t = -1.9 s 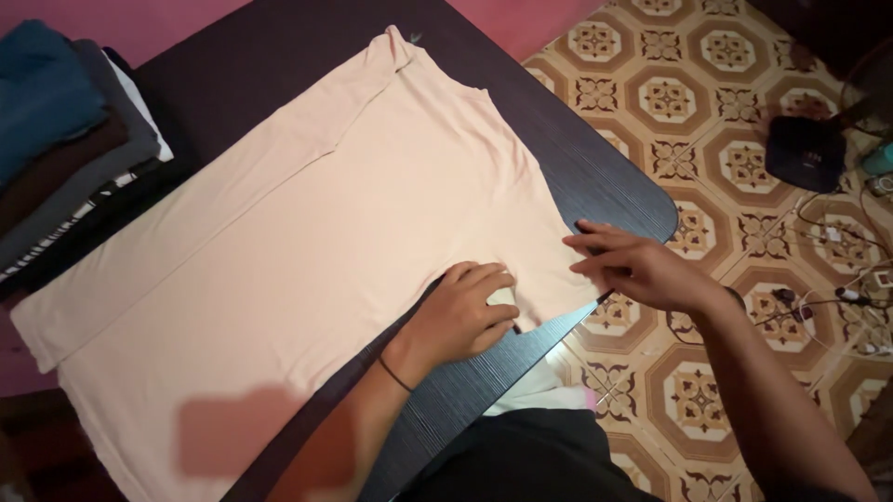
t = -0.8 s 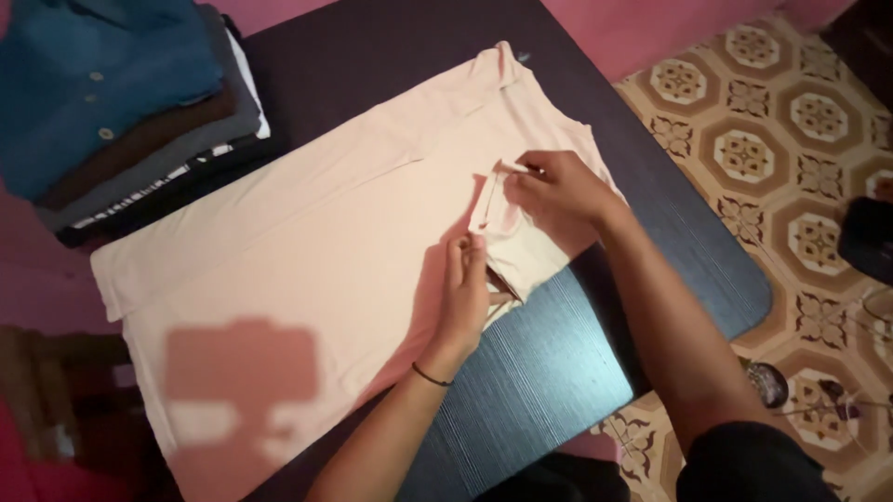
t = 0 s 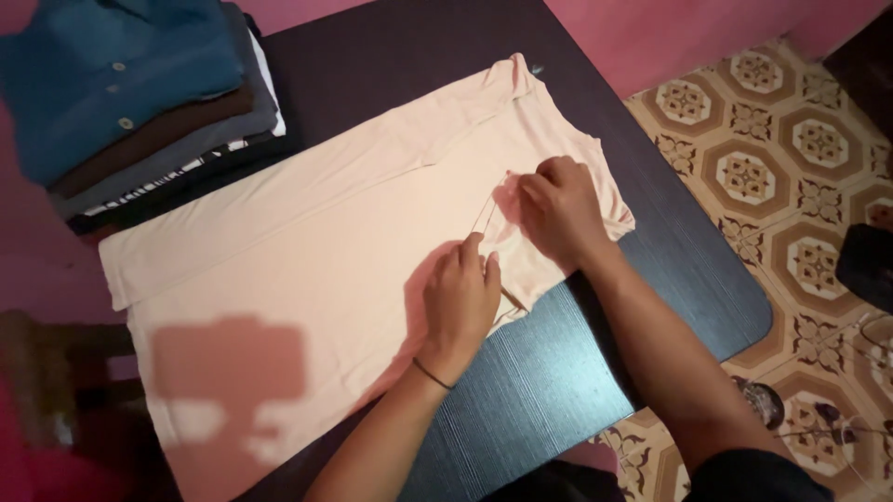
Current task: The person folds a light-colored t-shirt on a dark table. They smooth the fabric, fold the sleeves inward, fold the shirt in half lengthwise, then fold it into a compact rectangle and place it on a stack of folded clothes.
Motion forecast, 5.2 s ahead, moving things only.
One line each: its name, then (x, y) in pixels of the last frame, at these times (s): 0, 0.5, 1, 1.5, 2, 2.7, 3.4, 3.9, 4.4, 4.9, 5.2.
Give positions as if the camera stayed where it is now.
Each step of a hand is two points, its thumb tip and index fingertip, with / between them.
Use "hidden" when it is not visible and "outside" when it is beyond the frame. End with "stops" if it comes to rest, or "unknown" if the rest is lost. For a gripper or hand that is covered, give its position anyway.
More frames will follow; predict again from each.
light peach t-shirt: (363, 258) (362, 261) (364, 262) (366, 259) (364, 261) (359, 258) (358, 253) (383, 249) (373, 253) (371, 255) (363, 260)
left hand: (493, 257)/(480, 237) (477, 254)/(468, 253) (473, 254)/(462, 249) (509, 291)/(480, 245) (528, 302)/(517, 256) (530, 299)/(492, 239) (530, 302)/(493, 243) (395, 309)/(368, 260) (272, 398)/(239, 348) (288, 437)/(252, 377) (253, 474)/(229, 431)
right hand: (517, 191)/(516, 187) (502, 194)/(502, 192) (504, 187)/(506, 181) (503, 187)/(505, 182) (503, 189)/(503, 182) (495, 230)/(484, 189) (526, 238)/(511, 198) (531, 239)/(514, 199) (527, 237)/(511, 196) (551, 249)/(534, 228) (593, 266)/(566, 241)

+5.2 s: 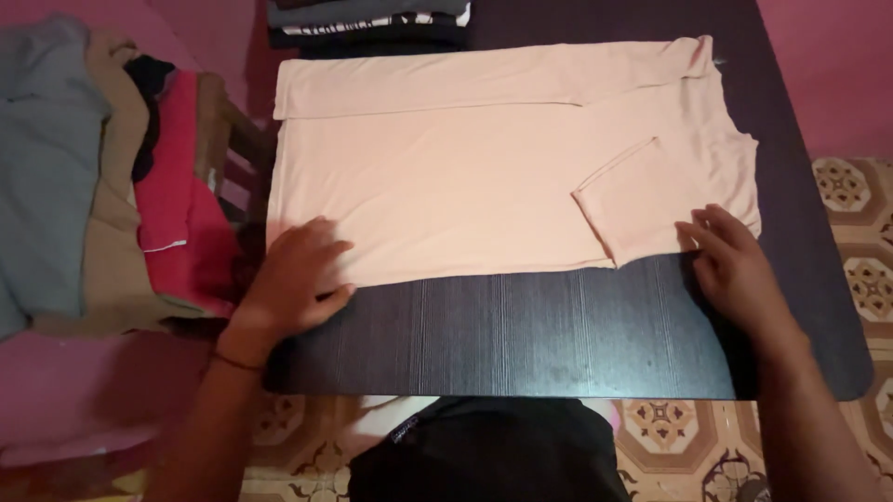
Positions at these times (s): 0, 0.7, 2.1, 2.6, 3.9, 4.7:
light peach t-shirt: (505, 160) (510, 171) (495, 127) (505, 129) (516, 134) (509, 130)
left hand: (348, 289)/(347, 245) (302, 299)/(306, 283) (304, 141)/(293, 136) (307, 147)/(290, 137) (360, 137)/(352, 131) (349, 139)/(346, 125)
right hand: (699, 262)/(685, 228) (705, 258)/(701, 246) (684, 139)/(692, 143) (709, 144)/(731, 156) (670, 153)/(672, 147) (657, 142)/(676, 135)

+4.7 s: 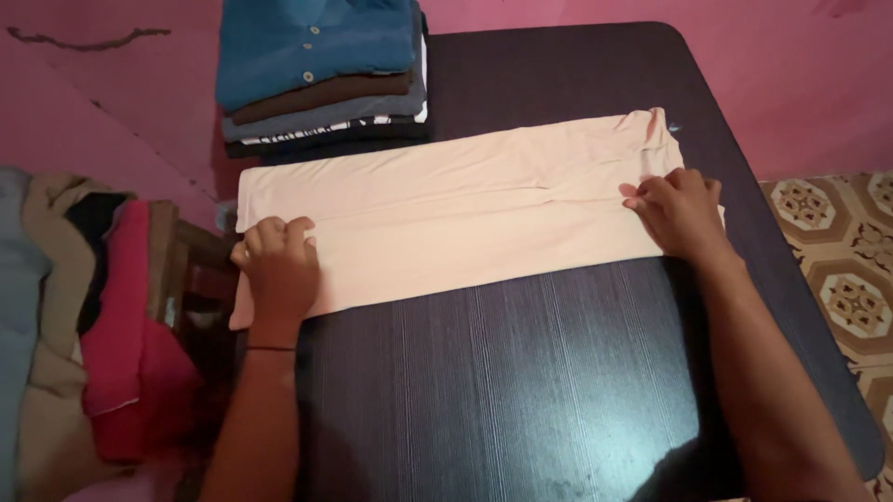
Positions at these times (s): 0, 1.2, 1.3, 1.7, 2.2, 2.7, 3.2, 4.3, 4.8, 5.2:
light peach t-shirt: (474, 211) (470, 213) (473, 214) (471, 215) (473, 240) (489, 252) (500, 239) (502, 211) (503, 201) (483, 217)
left hand: (313, 241)/(308, 228) (343, 282)/(306, 233) (347, 286)/(310, 236) (382, 251)/(364, 206) (413, 290)/(388, 251) (440, 315)/(447, 272) (464, 306)/(461, 264) (485, 290)/(472, 245) (364, 279)/(371, 273) (323, 291)/(313, 290)
right hand: (623, 204)/(639, 193) (610, 219)/(617, 179) (614, 220)/(620, 183) (497, 217)/(504, 180) (509, 236)/(508, 195) (521, 228)/(542, 191) (519, 205)/(528, 168) (529, 178)/(545, 141) (453, 338)/(453, 278) (419, 444)/(426, 363)

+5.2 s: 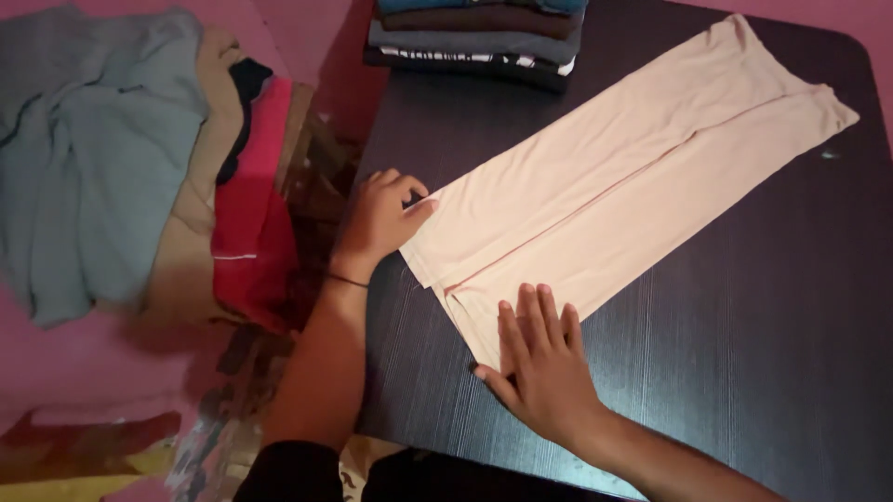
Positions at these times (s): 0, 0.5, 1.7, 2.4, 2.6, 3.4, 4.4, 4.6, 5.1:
light peach t-shirt: (621, 181) (639, 180) (657, 178) (656, 176) (654, 171) (651, 169) (646, 170) stops
left hand: (431, 203)/(422, 199) (437, 219)/(411, 211) (493, 157)/(510, 128) (608, 134)/(586, 86) (599, 152)/(612, 112) (600, 259)/(619, 223) stops
right hand: (478, 371)/(508, 302) (485, 363)/(512, 309) (581, 298)/(570, 271) (700, 192)/(693, 199) (679, 214)/(697, 200) (656, 194)/(677, 193) (664, 168)/(679, 147) (680, 180)/(700, 195) (689, 220)/(709, 195)

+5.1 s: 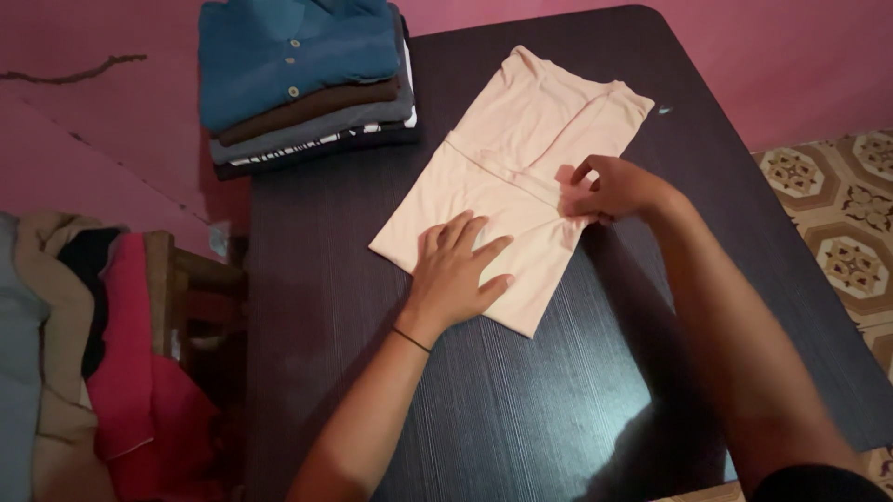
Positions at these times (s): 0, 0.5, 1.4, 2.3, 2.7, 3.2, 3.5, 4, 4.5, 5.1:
left hand: (508, 280)/(508, 240) (521, 309)/(510, 236) (521, 302)/(512, 234) (532, 318)/(533, 253) (463, 243)/(458, 207) (461, 222)/(454, 180) (467, 237)/(443, 198) (496, 245)/(467, 197) (501, 265)/(486, 212) (506, 339)/(493, 254)
right hand: (572, 210)/(579, 180) (541, 190)/(539, 189) (594, 218)/(587, 214) (559, 237)/(555, 214) (537, 254)/(544, 214) (512, 206)/(538, 176) (512, 213)/(529, 176) (519, 228)/(528, 178) (516, 251)/(522, 208) (525, 309)/(525, 243)

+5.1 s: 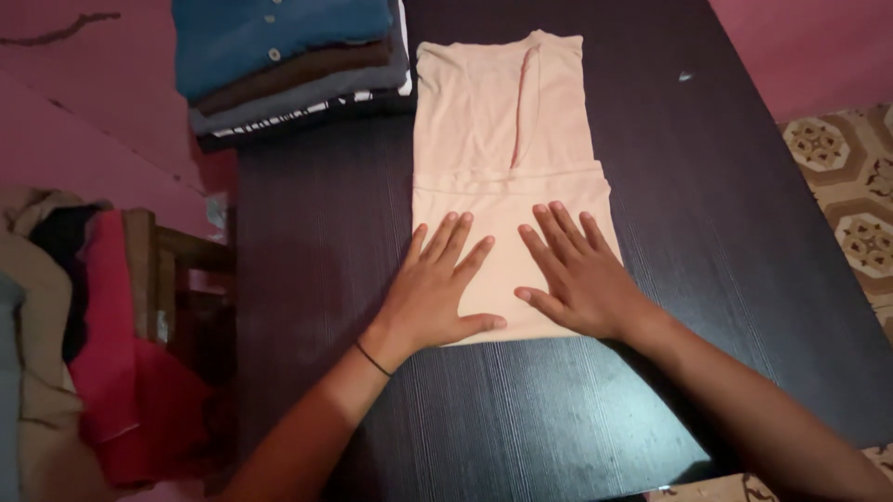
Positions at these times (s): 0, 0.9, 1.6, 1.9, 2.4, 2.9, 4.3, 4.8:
light peach t-shirt: (508, 185) (509, 226) (506, 235) (511, 252) (523, 278) (517, 274) (512, 227) (511, 225)
left hand: (502, 328)/(491, 239) (511, 320)/(490, 244) (468, 218)/(445, 179) (475, 241)/(450, 200) (470, 192)/(454, 161) (464, 171)/(438, 134) (494, 292)/(499, 248) (421, 313)/(458, 287)
right hand: (523, 297)/(524, 227) (525, 315)/(525, 246) (508, 221)/(518, 172) (516, 239)/(527, 196) (523, 201)/(540, 158) (525, 179)/(537, 132) (532, 296)/(521, 250) (622, 328)/(577, 306)

